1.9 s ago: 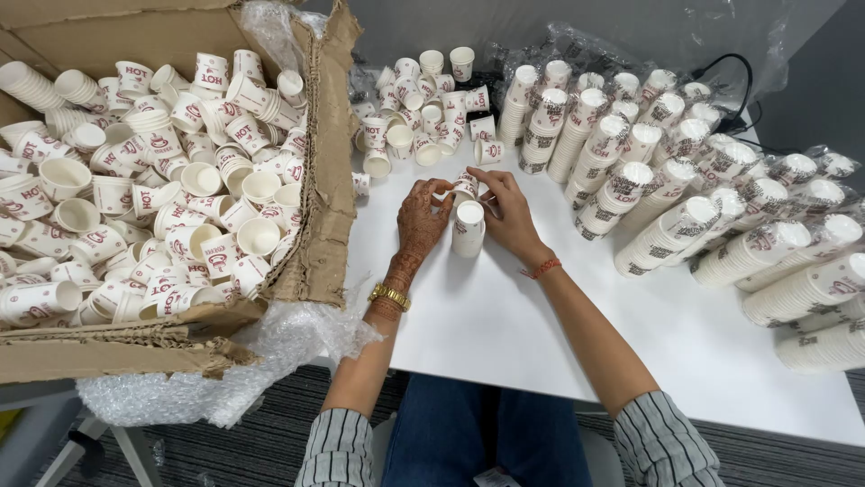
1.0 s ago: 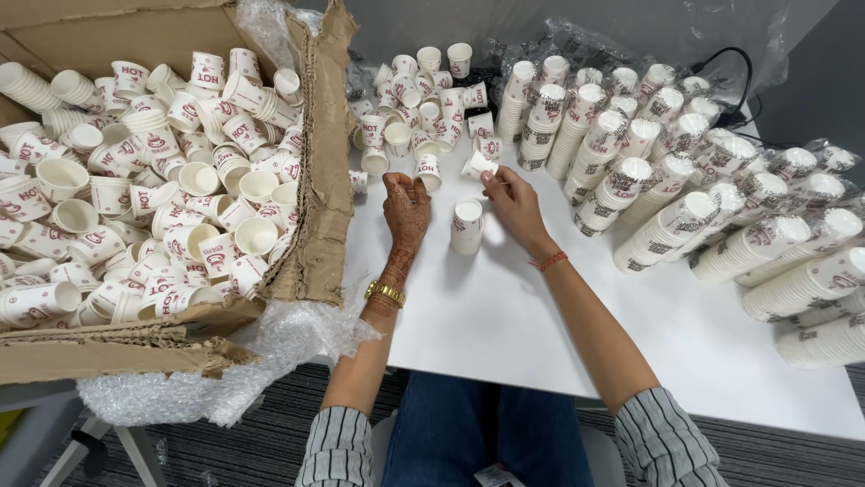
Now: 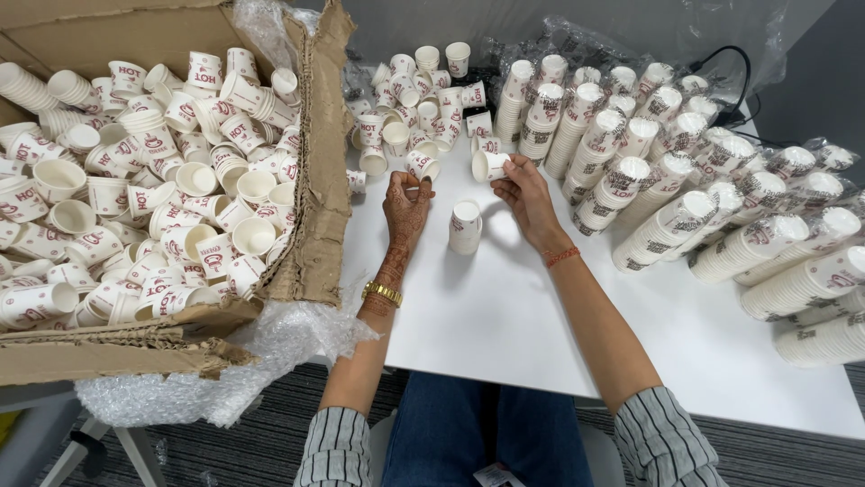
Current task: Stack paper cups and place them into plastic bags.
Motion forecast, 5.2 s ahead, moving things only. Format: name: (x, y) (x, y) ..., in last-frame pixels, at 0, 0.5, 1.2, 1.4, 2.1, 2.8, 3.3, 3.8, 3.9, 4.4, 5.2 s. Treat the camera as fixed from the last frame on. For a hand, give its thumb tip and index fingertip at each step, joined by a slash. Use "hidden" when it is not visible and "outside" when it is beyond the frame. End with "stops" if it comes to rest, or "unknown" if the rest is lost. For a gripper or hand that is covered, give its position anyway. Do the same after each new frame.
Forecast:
white paper cup with red print: (491, 165) (492, 166) (487, 181) (480, 188) (468, 212) (468, 212) (468, 212) (468, 212) (468, 212) hidden hidden
white paper cup with red print: (423, 165) (429, 164) (433, 167) (435, 168) (437, 167) (465, 177) (474, 183) (475, 178) (472, 184) (466, 212) (466, 212)
left hand: (428, 181)/(417, 184) (434, 182)/(424, 185) (437, 181)/(426, 182) (438, 179)/(424, 181) (443, 181)/(425, 178) (463, 195)/(451, 163) (466, 208)/(455, 156) (461, 205)/(452, 165) (460, 205)/(452, 166) (455, 207)/(452, 167) (448, 192)/(444, 173)
right hand: (508, 163)/(501, 161) (509, 165)/(501, 161) (507, 173)/(490, 164) (500, 186)/(489, 170) (510, 168)/(485, 161) (489, 173)/(467, 164) (496, 168)/(470, 166) (500, 185)/(485, 172) (495, 193)/(481, 176) (491, 206)/(488, 165) (474, 200)/(472, 155)

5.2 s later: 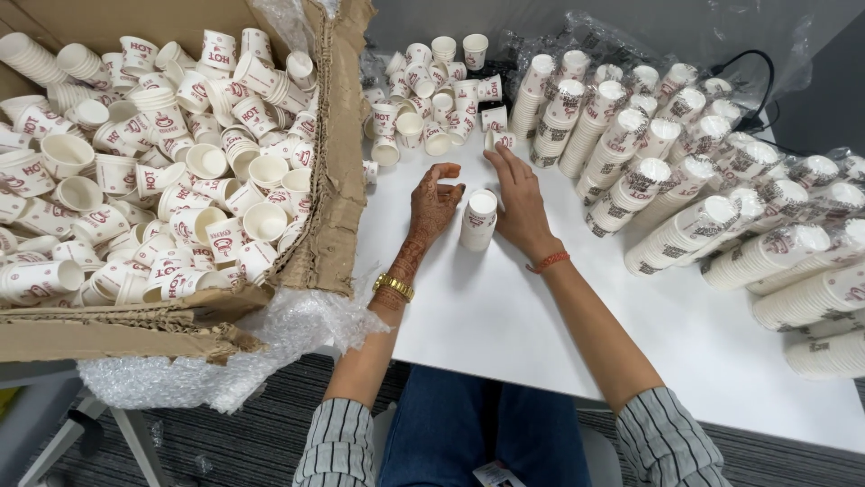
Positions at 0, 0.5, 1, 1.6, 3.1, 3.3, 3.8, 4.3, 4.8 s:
white paper cup with red print: (500, 141) (486, 158) (492, 175) (498, 177) (481, 209) stops
white paper cup with red print: (385, 152) (385, 152) (385, 152) (385, 152) (385, 152) (385, 152) (393, 151) (399, 156) (473, 180)
left hand: (459, 188)/(456, 168) (444, 198)/(458, 180) (455, 193)/(457, 174) (457, 189)/(456, 176) (441, 178)/(441, 170) (418, 176)/(407, 155) (408, 173)/(389, 153) (422, 177)/(410, 151) (474, 181)/(462, 166)
right hand: (486, 198)/(487, 152) (488, 190)/(509, 152) (478, 196)/(488, 153) (483, 187)/(506, 156) (524, 170)/(486, 164) (523, 166)/(495, 166) (515, 171)/(496, 168) (516, 172)/(497, 170) (493, 190)/(488, 171)

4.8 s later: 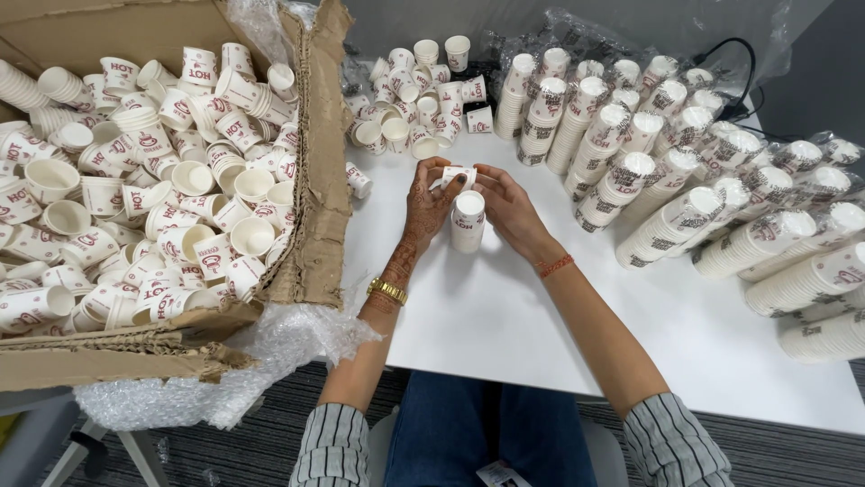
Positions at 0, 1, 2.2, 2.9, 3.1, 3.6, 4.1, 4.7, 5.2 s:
white paper cup with red print: (459, 177) (489, 160) (474, 208) (474, 208) (474, 208) hidden hidden hidden hidden
white paper cup with red print: (447, 179) (442, 180) (462, 176) (489, 171) (501, 161) (467, 201) stops
white paper cup with red print: (357, 180) (357, 180) (357, 180) (357, 180) (357, 180) (382, 170) (404, 162) (466, 181) (500, 162)
white paper cup with red print: hidden hidden hidden hidden hidden hidden hidden (455, 183) (437, 172)
left hand: (461, 178)/(448, 164) (455, 196)/(440, 160) (465, 181)/(440, 149) (457, 190)/(451, 157) (427, 178)/(428, 159) (385, 187)/(364, 154) (412, 169)/(392, 152) (449, 205)/(465, 165) (440, 187)/(432, 155)
right hand: (480, 187)/(474, 168) (508, 165)/(497, 130) (479, 203)/(473, 166) (495, 174)/(493, 158) (508, 171)/(505, 138) (476, 216)/(465, 181) (505, 181)/(469, 171) (483, 193)/(476, 169) (527, 160)/(508, 164)

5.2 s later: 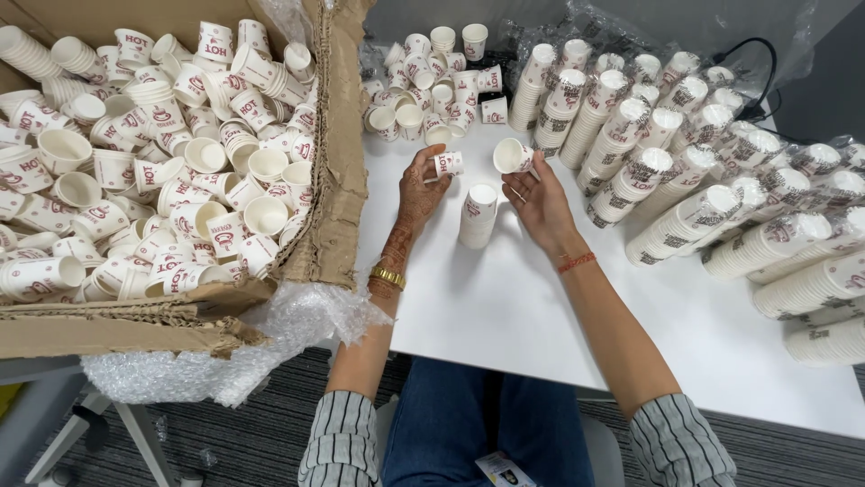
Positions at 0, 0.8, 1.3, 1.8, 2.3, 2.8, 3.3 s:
white paper cup with red print: (512, 156) (488, 186) (481, 200) (481, 200) (481, 200) hidden hidden
white paper cup with red print: (447, 164) (445, 159) (450, 158) (476, 173) (507, 160) (472, 192) (497, 199)
left hand: (450, 179)/(443, 146) (462, 169)/(441, 156) (463, 168)/(445, 160) (478, 195)/(474, 157) (474, 196)/(466, 161) (463, 192)/(461, 172) (467, 187)/(464, 172)
right hand: (540, 155)/(520, 158) (514, 179)/(496, 152) (513, 176)/(490, 165) (489, 189)/(489, 153) (523, 158)/(515, 154) (476, 205)/(475, 177) (496, 212)/(482, 161)

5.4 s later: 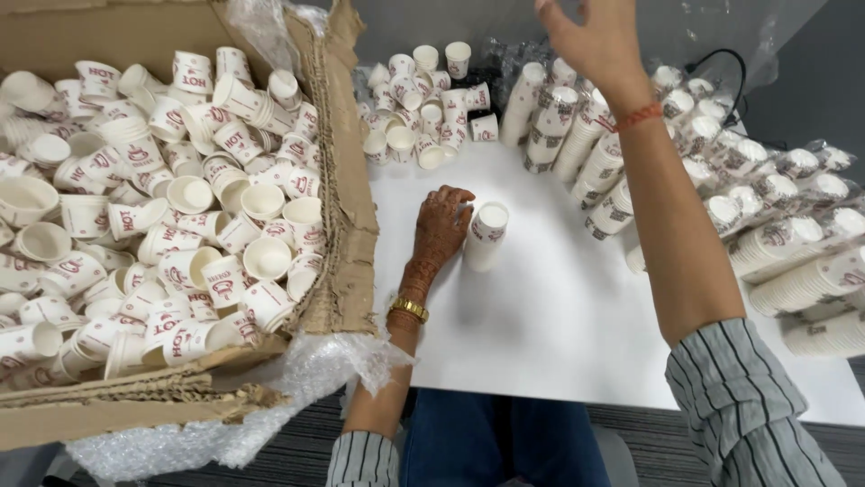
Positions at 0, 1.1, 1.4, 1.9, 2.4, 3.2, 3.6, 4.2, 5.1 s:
clear printed plastic bag: hidden outside (492, 108) (453, 206) (439, 182) (543, 145) (538, 186) (477, 225) (494, 232)
left hand: (469, 210)/(469, 199) (469, 197)/(468, 188) (447, 180)/(442, 172) (462, 183)/(442, 147) (448, 193)/(451, 193) (465, 222)/(460, 229) (468, 237)/(466, 243) (459, 255)/(455, 258) (453, 216)/(452, 206)
right hand: (537, 1)/outside outside (543, 87)/(544, 74) (477, 190)/(473, 174) (478, 186)/(470, 188) (534, 214)/(526, 202) (521, 241)/(531, 260) (513, 269)/(506, 268) (518, 185)/(512, 175)

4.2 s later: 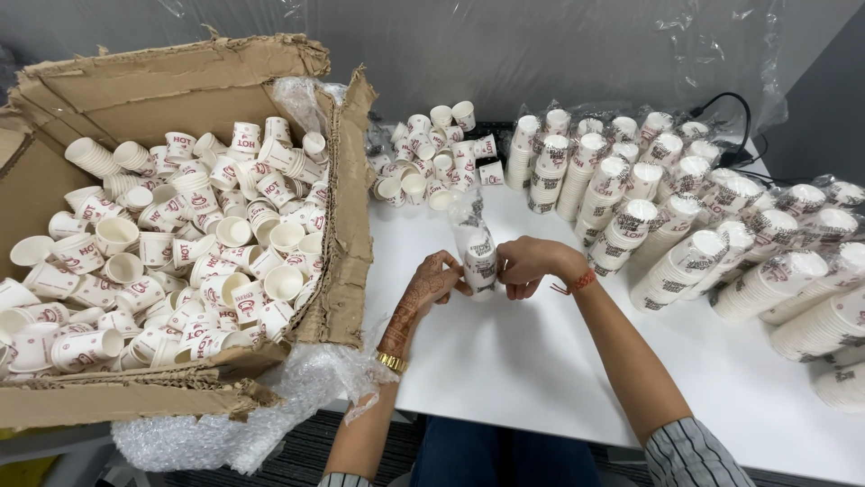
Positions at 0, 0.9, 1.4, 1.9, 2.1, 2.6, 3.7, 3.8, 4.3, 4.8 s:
stack of white paper cups: (478, 262) (478, 238) (480, 234) (481, 235) (479, 266) (494, 280) (466, 319) (464, 326) (495, 296) (496, 298)
clear printed plastic bag: (474, 241) (480, 242) (480, 240) (479, 240) (476, 271) (492, 286) (466, 321) (462, 327) (495, 297) (498, 300)
left hand: (461, 270)/(458, 273) (443, 228)/(441, 219) (442, 210)/(441, 200) (451, 215)/(459, 201) (479, 239)/(482, 218) (463, 234)/(466, 217) (488, 268)/(489, 247) (484, 274)/(489, 256) (483, 274)/(488, 253) (492, 281)/(486, 246)
right hand: (506, 279)/(501, 280) (499, 199)/(493, 191) (526, 196)/(525, 187) (541, 224)/(508, 218) (548, 236)/(494, 236) (553, 240)/(502, 245) (493, 252)/(497, 244) (493, 258)/(495, 253) (498, 262)/(503, 254) (492, 281)/(506, 247)

